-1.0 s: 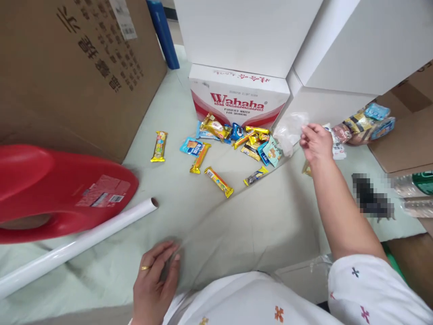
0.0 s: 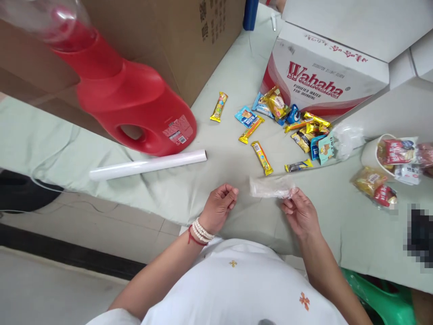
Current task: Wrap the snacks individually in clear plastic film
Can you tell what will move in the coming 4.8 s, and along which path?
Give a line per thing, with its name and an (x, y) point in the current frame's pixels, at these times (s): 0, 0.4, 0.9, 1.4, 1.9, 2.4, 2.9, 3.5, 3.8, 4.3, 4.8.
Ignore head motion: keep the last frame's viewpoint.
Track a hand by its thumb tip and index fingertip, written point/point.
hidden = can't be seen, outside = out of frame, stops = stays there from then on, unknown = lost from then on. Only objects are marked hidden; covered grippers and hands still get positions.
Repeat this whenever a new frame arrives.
clear plastic film sheet: (272, 188) (281, 195) (273, 186) (266, 182) (267, 182) (271, 198) (274, 196) (281, 192) (278, 201) (287, 201) (286, 200)
left hand: (240, 189)/(234, 196) (270, 203)/(270, 204) (250, 183)/(246, 185) (255, 190)/(252, 190) (256, 193)/(254, 193) (237, 181)/(231, 188) (243, 191)/(253, 178) (256, 195)/(259, 195) (250, 201)/(265, 185) (252, 201)/(242, 205) (245, 205)/(242, 202)
right hand: (291, 191)/(293, 196) (293, 195)/(293, 202) (313, 192)/(313, 197) (275, 187)/(274, 184) (276, 195)/(270, 195) (303, 211)/(304, 217) (296, 187)/(298, 190) (329, 174)/(326, 174) (298, 196)/(299, 186) (327, 207)/(323, 199) (323, 212)/(321, 205)

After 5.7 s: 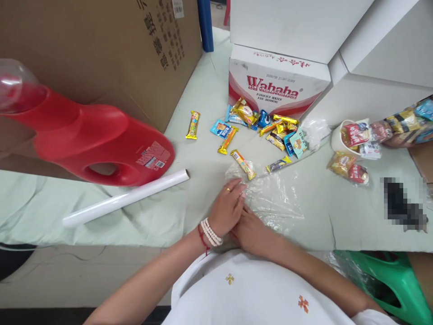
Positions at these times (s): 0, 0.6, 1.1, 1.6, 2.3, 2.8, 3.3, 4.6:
clear plastic film sheet: (274, 199) (258, 208) (258, 208) (258, 208) (258, 208) (258, 208) (262, 209) (260, 196)
yellow and orange snack bar: (243, 164) (238, 145) (208, 126) (207, 136) (249, 209) (250, 209) (256, 210) (256, 210)
orange snack bar with yellow ends: (228, 140) (228, 140) (203, 130) (204, 137) (249, 200) (250, 201) (260, 200) (260, 200)
yellow snack bar with colorful print: (194, 125) (194, 125) (194, 125) (203, 134) (247, 194) (250, 197) (259, 188) (259, 188)
left hand: (240, 196)/(246, 188) (245, 216)/(240, 189) (244, 216)/(240, 189) (244, 215)/(240, 188) (238, 211)/(236, 184) (239, 209)/(237, 184) (222, 234)/(244, 221) (239, 228)/(248, 226)
right hand: (228, 236)/(219, 225) (241, 153)/(240, 147) (214, 120)/(212, 122) (216, 138)/(214, 131) (256, 205)/(251, 189) (253, 212)/(253, 190) (265, 240)/(260, 215) (264, 178)/(261, 161)

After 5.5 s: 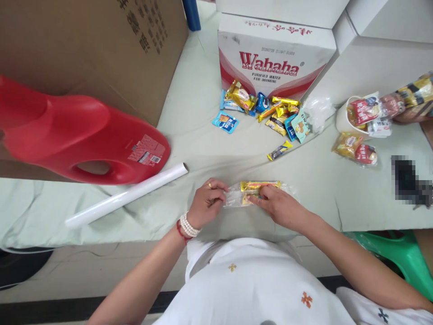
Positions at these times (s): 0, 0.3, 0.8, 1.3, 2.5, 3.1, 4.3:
clear plastic film sheet: (256, 193) (255, 193) (269, 191) (272, 193) hidden (344, 163) (344, 163)
yellow and orange snack bar: (250, 200) (249, 200) (268, 199) (273, 202) hidden (341, 169) (341, 169)
orange snack bar with yellow ends: (253, 192) (252, 192) (268, 190) (271, 193) hidden (345, 163) (345, 163)
yellow snack bar with colorful print: (260, 185) (260, 184) (268, 182) (271, 186) hidden (349, 157) (349, 157)
left hand: (221, 197)/(227, 204) (234, 197)/(231, 198) (253, 188)/(259, 184) (261, 192)/(260, 186) (236, 198)/(235, 179) (217, 200)/(217, 194) (216, 200)/(215, 197)
right hand: (262, 203)/(247, 198) (259, 206)/(246, 199) (278, 190)/(273, 188) (286, 186)/(286, 190) unknown

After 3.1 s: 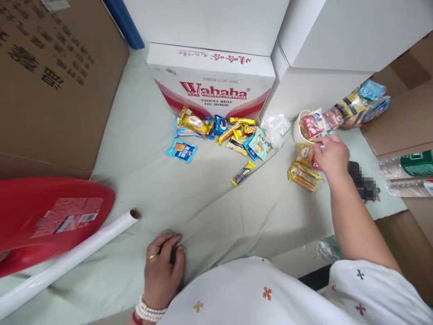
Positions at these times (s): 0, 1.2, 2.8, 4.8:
right hand: (313, 148)/(312, 144) (317, 165)/(315, 161) (314, 105)/(330, 107) unknown

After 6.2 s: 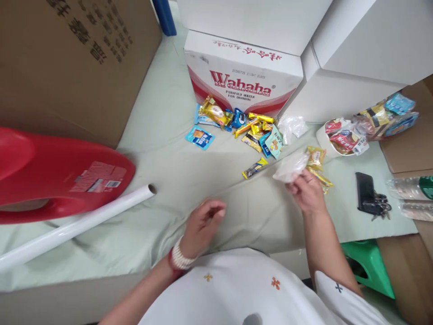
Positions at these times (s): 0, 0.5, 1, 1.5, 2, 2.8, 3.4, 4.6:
clear plastic film sheet: (292, 166) (260, 184) (261, 190) (225, 207) (228, 196) (222, 193) (231, 197) (233, 195)
small folded wad of plastic film: hidden (227, 184) (231, 170) (225, 170) (286, 166) stops
left hand: (225, 210)/(226, 208) (227, 186)/(222, 190) (250, 193)/(251, 192) (210, 215)/(206, 221) (214, 204)/(216, 206) (204, 180)/(201, 185) (211, 183)/(209, 191) (233, 198)/(217, 181)
right hand: (293, 174)/(294, 178) (270, 188)/(272, 189) (265, 196)/(267, 196) (230, 171)/(227, 163) (285, 173)/(289, 162) (256, 203)/(256, 204) (242, 175)/(244, 186) (245, 183)/(249, 181)

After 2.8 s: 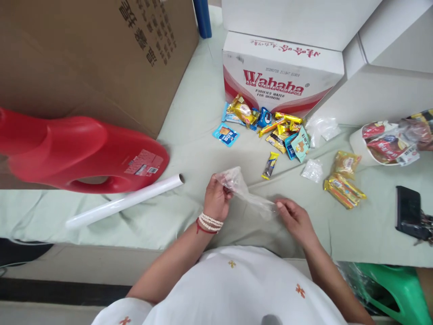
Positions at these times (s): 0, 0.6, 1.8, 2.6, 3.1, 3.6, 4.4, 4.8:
clear plastic film sheet: (244, 190) (251, 194) (254, 192) (270, 192) (268, 187) (283, 191) (261, 198) (261, 208)
left hand: (229, 174)/(224, 179) (235, 178)/(231, 186) (256, 195)/(241, 177) (249, 195)/(248, 199) (233, 182)/(234, 186) (250, 193)/(250, 194) (236, 184)/(231, 190) (219, 205)/(212, 207)
right hand: (278, 203)/(276, 204) (265, 173)/(266, 185) (268, 182)/(271, 180) (292, 178)/(294, 179) (294, 185)/(295, 184) (257, 211)/(260, 201) (282, 203)/(277, 202) (288, 222)/(288, 211)

